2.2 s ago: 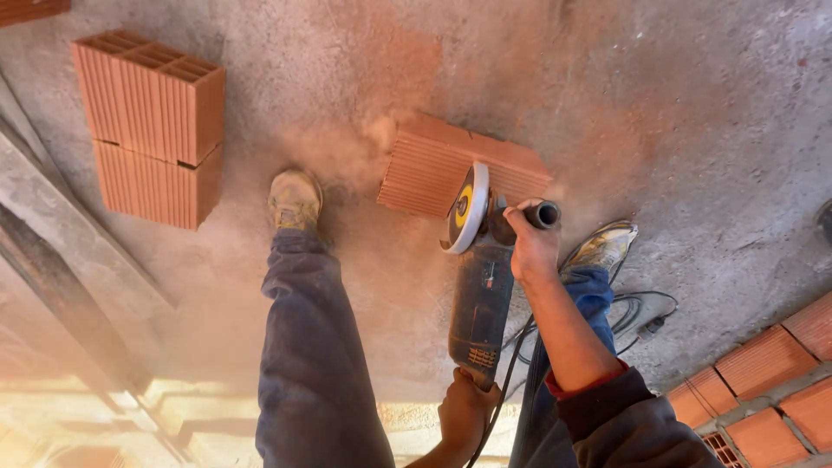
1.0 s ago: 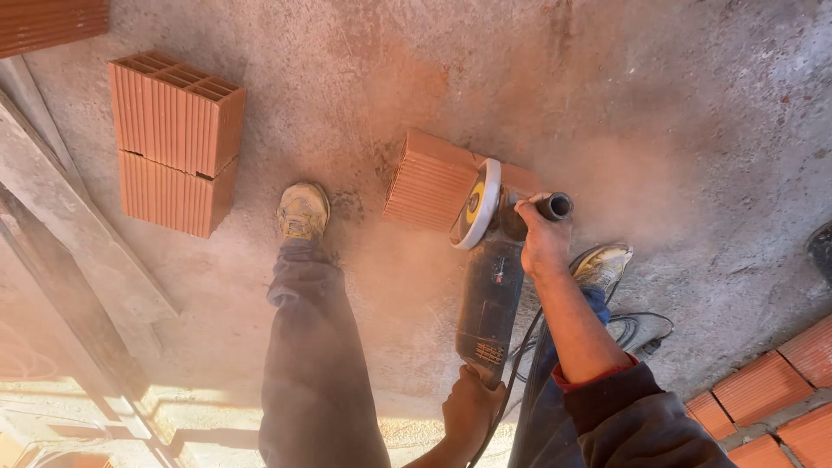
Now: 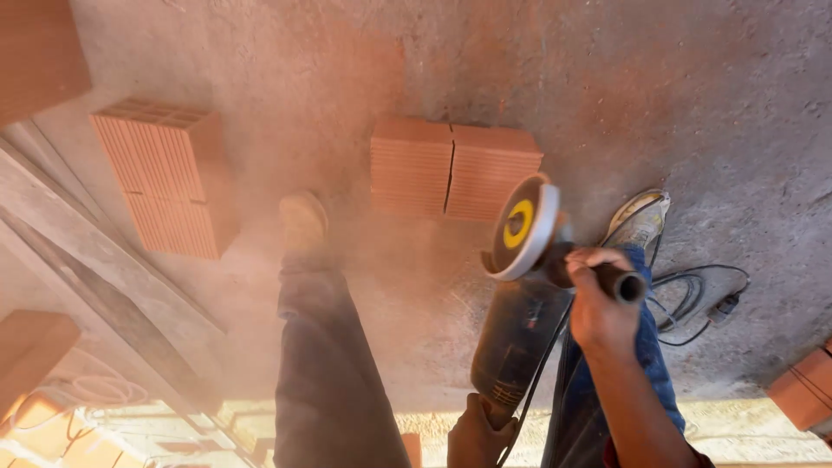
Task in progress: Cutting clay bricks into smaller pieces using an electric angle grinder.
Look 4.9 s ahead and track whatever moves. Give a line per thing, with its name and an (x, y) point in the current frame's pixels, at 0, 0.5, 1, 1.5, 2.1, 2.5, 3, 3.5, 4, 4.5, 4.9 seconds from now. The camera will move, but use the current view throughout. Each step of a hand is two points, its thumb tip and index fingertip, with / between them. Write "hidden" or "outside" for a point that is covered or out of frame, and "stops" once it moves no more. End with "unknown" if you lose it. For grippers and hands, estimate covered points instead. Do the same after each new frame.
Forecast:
angle grinder with yellow-centred disc: (526, 309) (682, 247) (706, 236) (715, 232) (716, 273) (583, 336) (398, 303) (364, 285) (362, 276) (355, 258) (348, 248)
ribbed hollow clay brick: (452, 170) (452, 170) (452, 175) (448, 227) (454, 116) (452, 104) stops
right hand: (574, 263)/(589, 261) (711, 227)/(736, 234) (769, 234)/(797, 244) (773, 241)/(802, 251) (718, 273)/(745, 286) (594, 268)/(623, 269) (500, 222)/(514, 219) (487, 196)/(502, 191) (494, 174)/(507, 170) (483, 155)/(497, 150) (486, 136)/(501, 130)

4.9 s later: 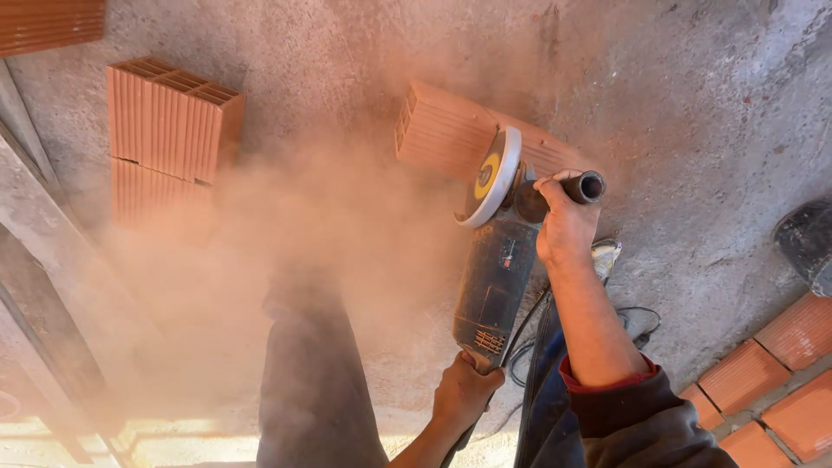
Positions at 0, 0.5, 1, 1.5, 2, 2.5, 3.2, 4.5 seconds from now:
angle grinder with yellow-centred disc: (501, 254) (505, 263) (505, 326) (659, 320) (672, 172) (668, 149) (656, 155) (656, 155)
ribbed hollow clay brick: (484, 140) (484, 140) (484, 140) (484, 140) (484, 140) (484, 140) (484, 140) (249, 199)
left hand: (502, 370)/(484, 367) (506, 381)/(492, 380) (513, 416)/(500, 398) (563, 412)/(553, 401) (605, 240)/(583, 220) (601, 209)/(580, 201) (466, 263)/(459, 264) (227, 279)/(254, 247)
right hand: (543, 181)/(558, 178) (539, 186)/(550, 182) (524, 261)/(531, 259) (722, 298)/(742, 302) (739, 196)/(728, 188) (728, 190)/(711, 184) (513, 227)/(545, 165) (198, 230)/(161, 172)

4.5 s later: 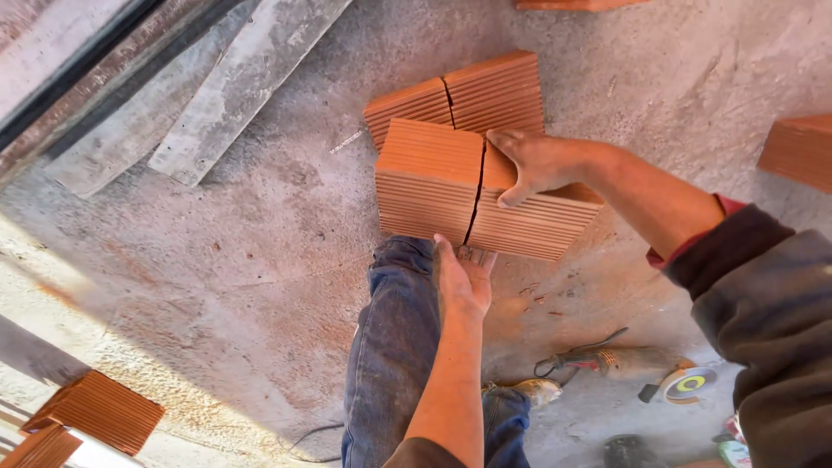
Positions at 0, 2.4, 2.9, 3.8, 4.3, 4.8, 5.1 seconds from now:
angle grinder with yellow-centred disc: (646, 365) (646, 365) (646, 365) (646, 365) (631, 351) (674, 377) outside
ribbed hollow clay brick: (481, 190) (382, 83) stops
ribbed hollow clay brick: hidden (791, 318) (658, 281) (615, 265) stops
left hand: (438, 241)/(459, 228) (596, 418)/(586, 413) (572, 352)/(565, 350) (543, 367)/(536, 362) (578, 358)/(580, 342) (603, 395)/(595, 379) outside/(574, 451)
right hand: (507, 210)/(496, 131) (796, 322)/(823, 322) (675, 332)/(693, 318) (625, 389)/(613, 377) (632, 386)/(615, 367) unknown

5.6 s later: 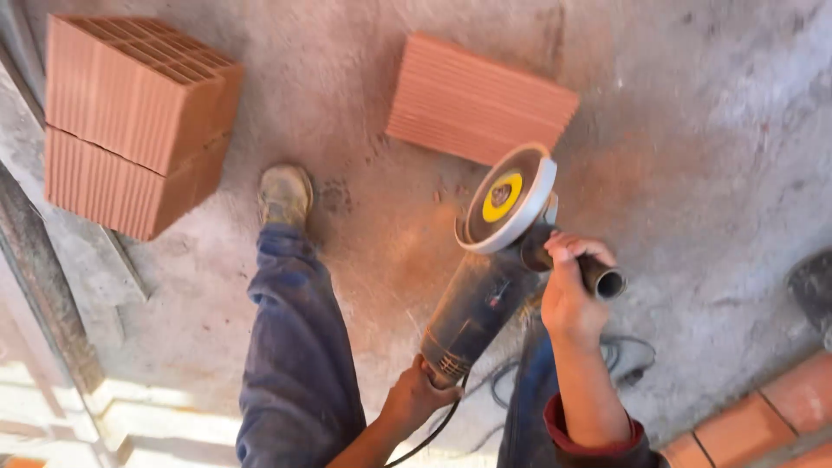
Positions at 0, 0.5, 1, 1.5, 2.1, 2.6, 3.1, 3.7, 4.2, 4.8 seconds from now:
angle grinder with yellow-centred disc: (491, 283) (432, 263) (436, 251) (433, 244) (433, 238) (438, 226) (444, 213) (444, 204) (451, 192) (463, 168)
left hand: (460, 382)/(433, 353) (446, 369)/(430, 358) (448, 362)/(434, 355) (449, 360)/(435, 353) (451, 356)/(438, 351) (455, 344)/(442, 340) (463, 335)/(447, 333) (465, 336)/(450, 335) (472, 331)/(453, 329) (487, 316)/(463, 315)
right hand: (564, 244)/(575, 247) (502, 209)/(513, 207) (504, 192)/(516, 191) (500, 186)/(510, 184) (500, 176)/(508, 177) (500, 163)/(510, 164) (504, 144)/(514, 147) (508, 140)/(521, 140) (514, 127)/(528, 129) (529, 100)/(547, 99)

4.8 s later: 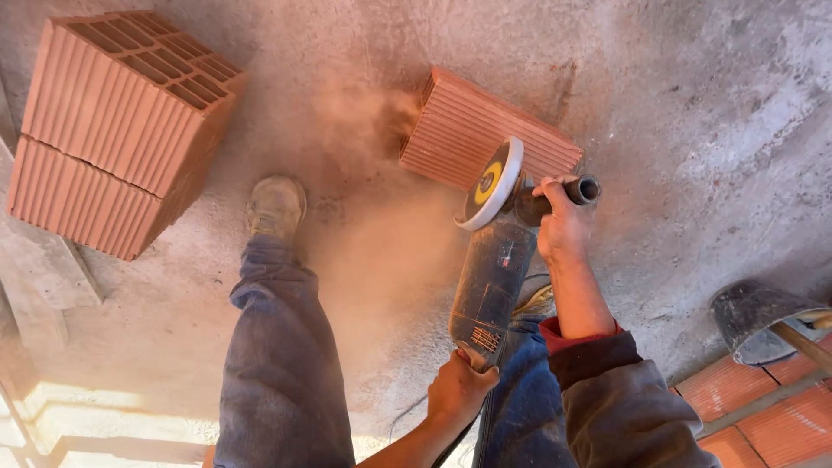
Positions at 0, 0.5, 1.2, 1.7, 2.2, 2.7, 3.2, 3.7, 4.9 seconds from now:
angle grinder with yellow-centred disc: (498, 255) (510, 242) (530, 224) (504, 259) (469, 321) (588, 351) (655, 357) (643, 356) (501, 337)
ribbed hollow clay brick: (487, 139) (487, 139) (487, 139) (487, 139) (487, 139) (487, 139) (484, 147) (458, 210) (481, 167)
left hand: (497, 374)/(471, 366) (507, 364)/(480, 355) (524, 348)/(497, 340) (504, 378)/(478, 370) (466, 424)/(443, 414) (516, 418)/(490, 389) (526, 166)/(543, 117) (470, 254)/(515, 206) (471, 433)/(453, 403)
right hand: (548, 183)/(565, 186) (560, 167)/(575, 171) (582, 140)/(592, 145) (547, 181)/(555, 186) (505, 266)/(514, 271) (679, 371)/(684, 381) (722, 380)/(718, 389) (711, 380)/(709, 385) (559, 326)/(576, 331)

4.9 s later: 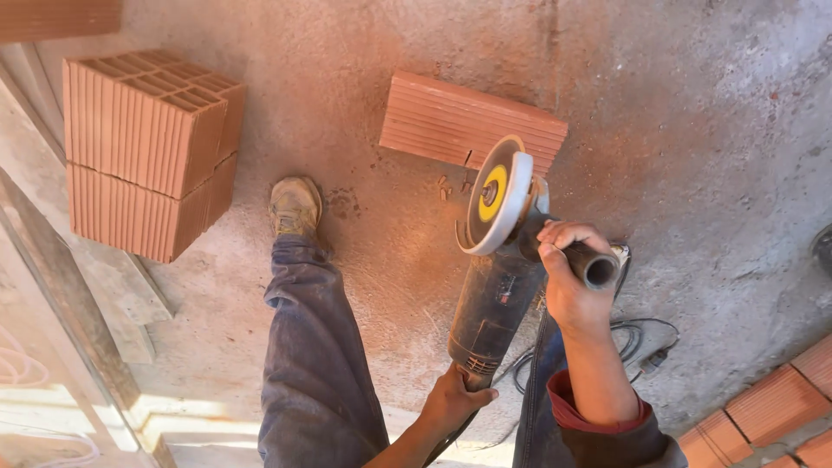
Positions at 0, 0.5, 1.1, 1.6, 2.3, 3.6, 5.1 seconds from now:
angle grinder with yellow-centred disc: (503, 283) (475, 279) (474, 268) (475, 255) (486, 224) (473, 292) (634, 279)
ribbed hollow clay brick: (473, 126) (473, 126) (473, 126) (473, 126) (473, 126) (473, 126) (467, 89)
left hand: (496, 395)/(478, 369) (482, 393)/(464, 383) (480, 383)/(460, 375) (483, 375)/(464, 369) (495, 354)/(473, 348) unknown
right hand: (546, 249)/(562, 249) (510, 225)/(519, 222) (510, 206)/(518, 203) (513, 188)/(524, 183) (532, 141)/(546, 136) (500, 243)/(510, 240) (703, 281)/(720, 291)

